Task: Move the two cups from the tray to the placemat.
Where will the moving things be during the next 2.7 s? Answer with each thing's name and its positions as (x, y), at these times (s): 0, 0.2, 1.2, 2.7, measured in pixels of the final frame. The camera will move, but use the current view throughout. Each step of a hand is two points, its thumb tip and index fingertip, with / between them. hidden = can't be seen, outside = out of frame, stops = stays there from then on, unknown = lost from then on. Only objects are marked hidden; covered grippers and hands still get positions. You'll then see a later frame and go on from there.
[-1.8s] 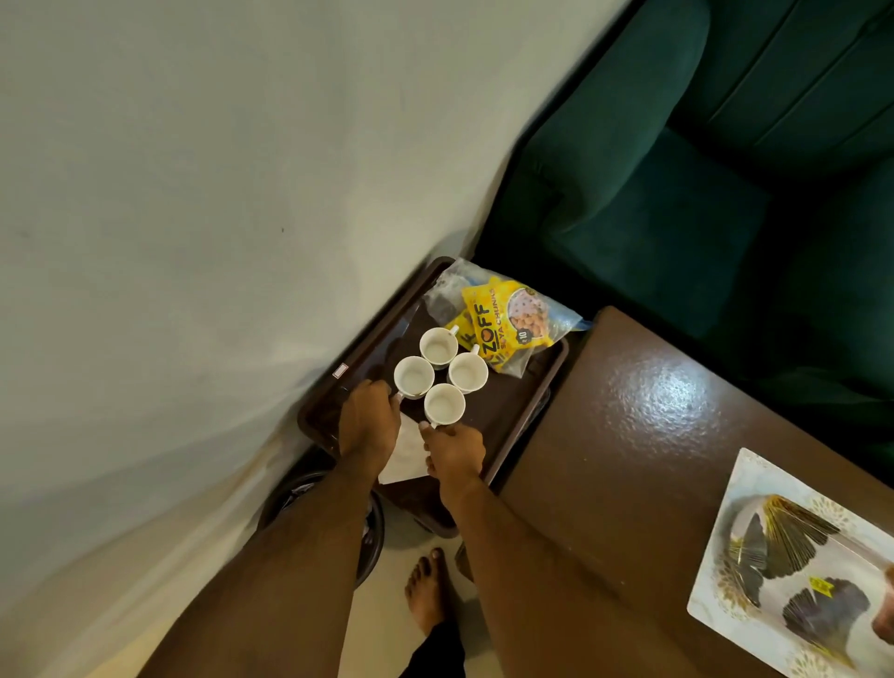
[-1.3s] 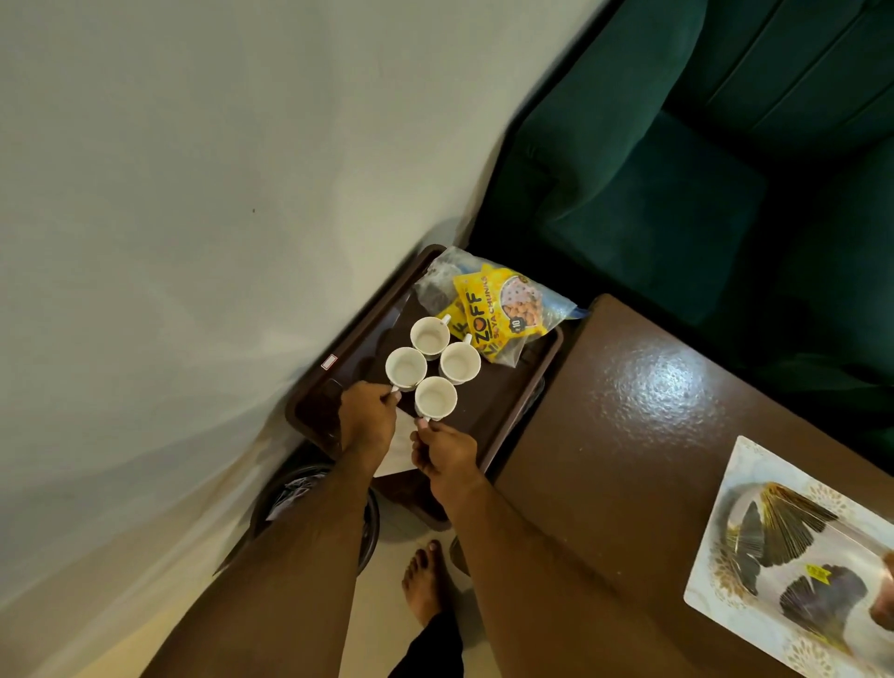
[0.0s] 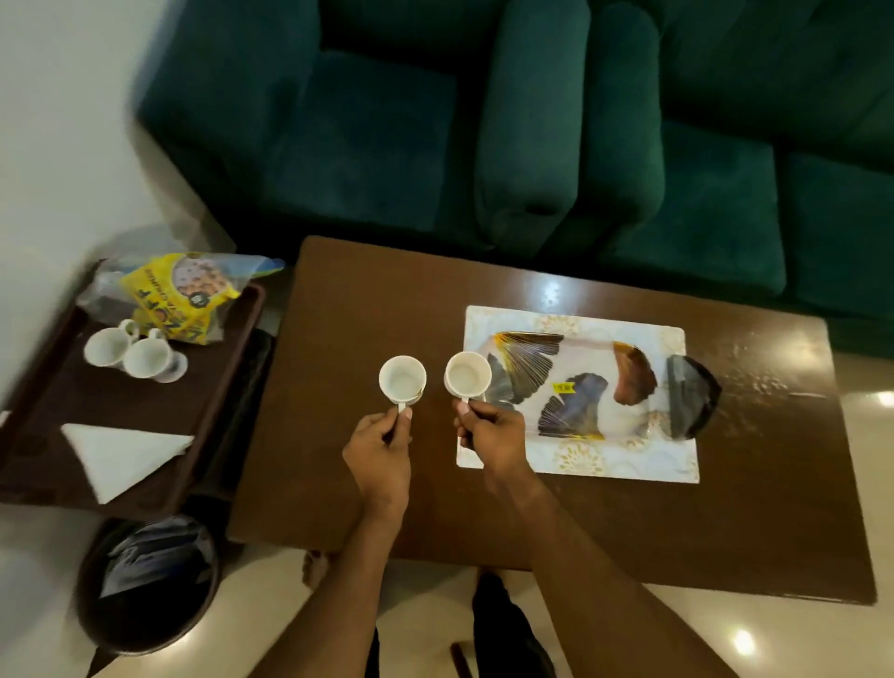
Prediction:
white cup: (402, 379) (473, 385) (556, 398) (552, 396)
white cup: (468, 375) (534, 386) (598, 398) (597, 398)
left hand: (404, 413)/(404, 414) (471, 416)/(466, 412) (554, 424)/(546, 416) (533, 418)/(524, 413)
right hand: (458, 405)/(453, 408) (525, 416)/(519, 420) (592, 424)/(588, 428) (580, 414)/(591, 407)

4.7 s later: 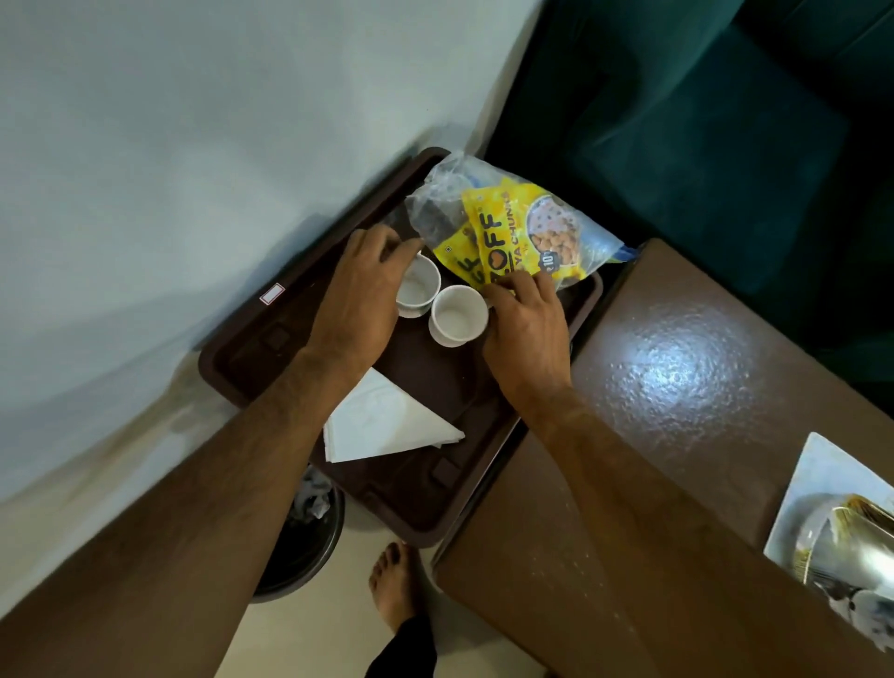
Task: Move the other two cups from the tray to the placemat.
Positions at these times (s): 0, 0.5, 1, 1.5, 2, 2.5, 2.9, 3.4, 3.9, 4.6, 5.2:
white cup: (416, 284) (409, 305) (417, 302) (432, 310) (560, 313) outside outside outside outside outside outside
white cup: (458, 316) (467, 306) (475, 308) (493, 317) (636, 331) outside outside outside outside outside outside
left hand: (374, 295)/(409, 240) (352, 312)/(371, 280) (406, 328)/(404, 346) (428, 334)/(423, 333) (511, 327)/(508, 333) (749, 427)/(733, 433) outside outside outside outside outside
right hand: (503, 313)/(494, 295) (492, 339)/(494, 329) (470, 338)/(478, 362) (478, 339)/(474, 360) (559, 338)/(547, 349) (794, 448)/(773, 452) outside outside outside outside outside

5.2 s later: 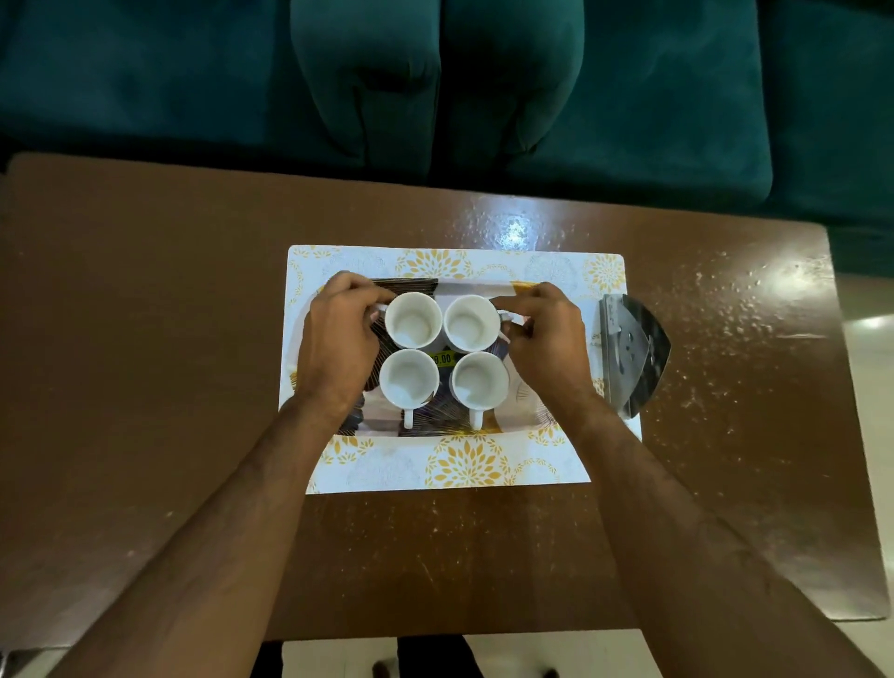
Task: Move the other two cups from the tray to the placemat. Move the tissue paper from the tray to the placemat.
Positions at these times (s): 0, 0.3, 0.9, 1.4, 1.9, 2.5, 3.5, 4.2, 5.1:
white cup: (471, 323) (475, 317) (471, 314) (472, 315) (472, 318) (472, 318) (489, 311) stops
left hand: (362, 312)/(388, 293) (379, 292)/(407, 280) (395, 271)/(412, 255) (399, 297)/(402, 280) (401, 292)/(402, 278) (397, 292)/(398, 282) outside outside outside
right hand: (505, 326)/(491, 300) (518, 307)/(485, 284) (504, 283)/(466, 269) (486, 307)/(479, 291) (493, 308)/(482, 293) (488, 302)/(488, 290) outside outside outside

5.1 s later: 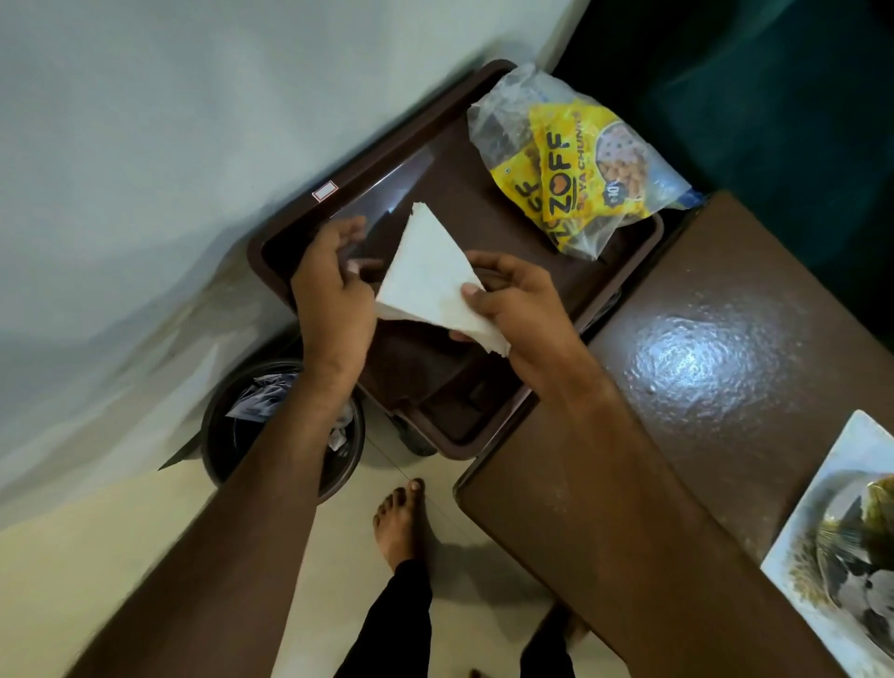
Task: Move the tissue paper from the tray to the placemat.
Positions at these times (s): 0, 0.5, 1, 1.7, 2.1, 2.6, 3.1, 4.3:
folded white tissue paper: (433, 280) (470, 265) (466, 270) (529, 263) (729, 354) outside outside outside
left hand: (348, 275)/(361, 222) (396, 294)/(427, 221) (445, 280)/(437, 237) (507, 288)/(495, 229) (657, 349)/(650, 311) outside outside outside
right hand: (461, 292)/(460, 266) (507, 284)/(493, 264) (483, 279)/(458, 278) (519, 311)/(533, 287) (670, 380)/(681, 348) outside outside outside

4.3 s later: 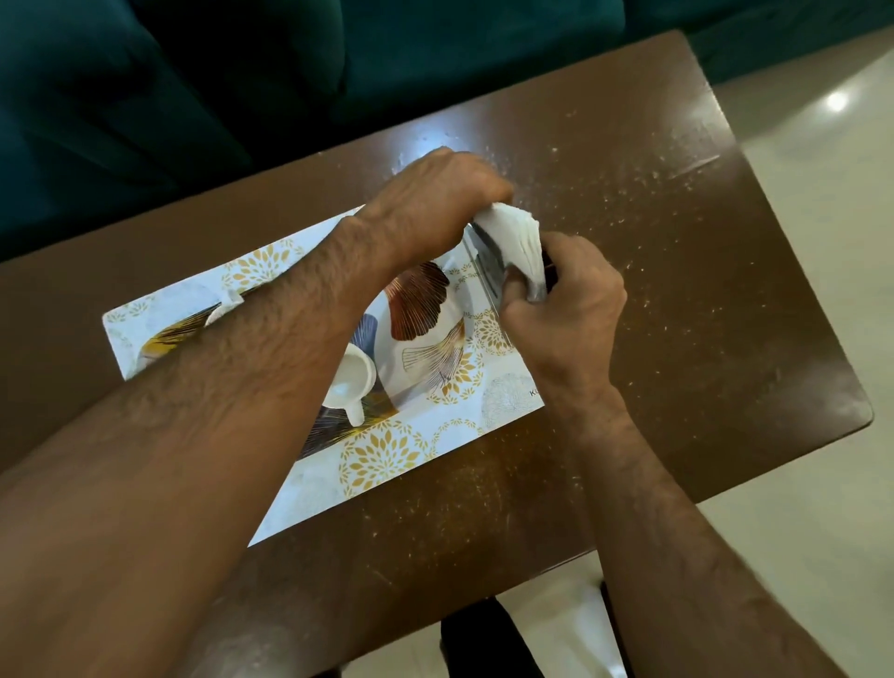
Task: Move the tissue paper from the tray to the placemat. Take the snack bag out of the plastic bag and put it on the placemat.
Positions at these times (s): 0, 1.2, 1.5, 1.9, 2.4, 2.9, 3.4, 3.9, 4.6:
folded white tissue paper: (514, 243) (507, 249) (498, 245) (455, 312) hidden hidden hidden hidden hidden
left hand: (464, 197)/(498, 204) (462, 210)/(498, 195) (462, 214)/(474, 198) (278, 285)/(274, 238) outside outside outside outside outside
right hand: (519, 268)/(526, 245) (517, 268)/(524, 259) (516, 260)/(531, 238) (311, 305)/(336, 244) outside outside outside outside outside

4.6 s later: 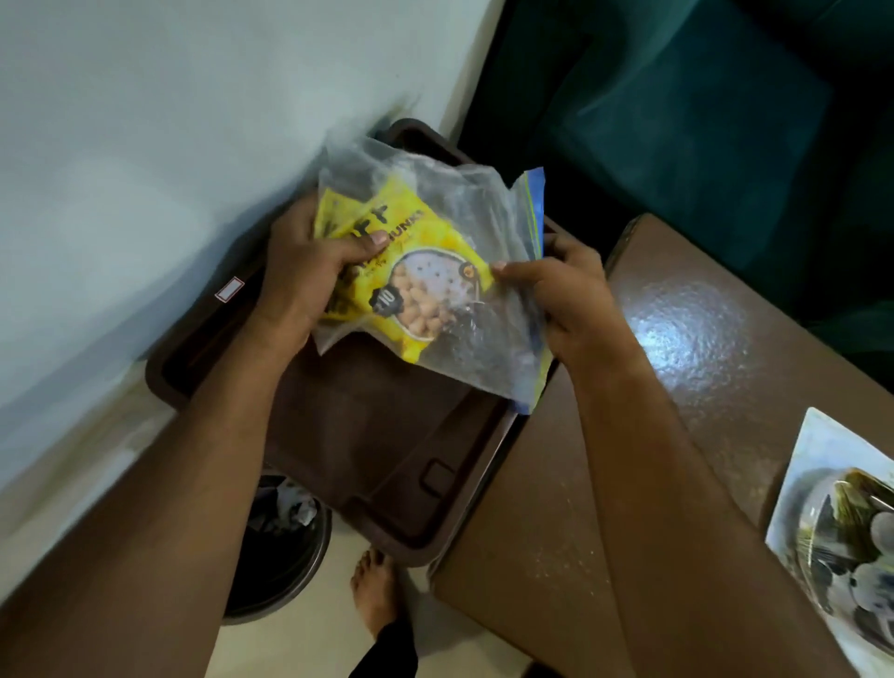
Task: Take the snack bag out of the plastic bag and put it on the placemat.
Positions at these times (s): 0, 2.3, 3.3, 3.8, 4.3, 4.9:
clear plastic zip bag: (436, 273) (457, 247) (440, 273) (460, 234) (460, 204) (429, 283)
yellow Zoff snack packet: (412, 273) (459, 246) (462, 291) (469, 363) stops
yellow Zoff snack packet: (339, 231) (390, 221) (403, 271) (409, 295) (415, 293) (413, 329)
left hand: (387, 241)/(370, 215) (380, 527)/(382, 490) (447, 248)/(314, 152) (381, 222)/(408, 190) (336, 192)/(343, 184) (342, 251)/(362, 221)
right hand: (492, 275)/(506, 253) (553, 308)/(543, 313) (491, 196)/(516, 191) (486, 252)/(538, 158) (550, 212)/(571, 192) (457, 337)/(484, 276)

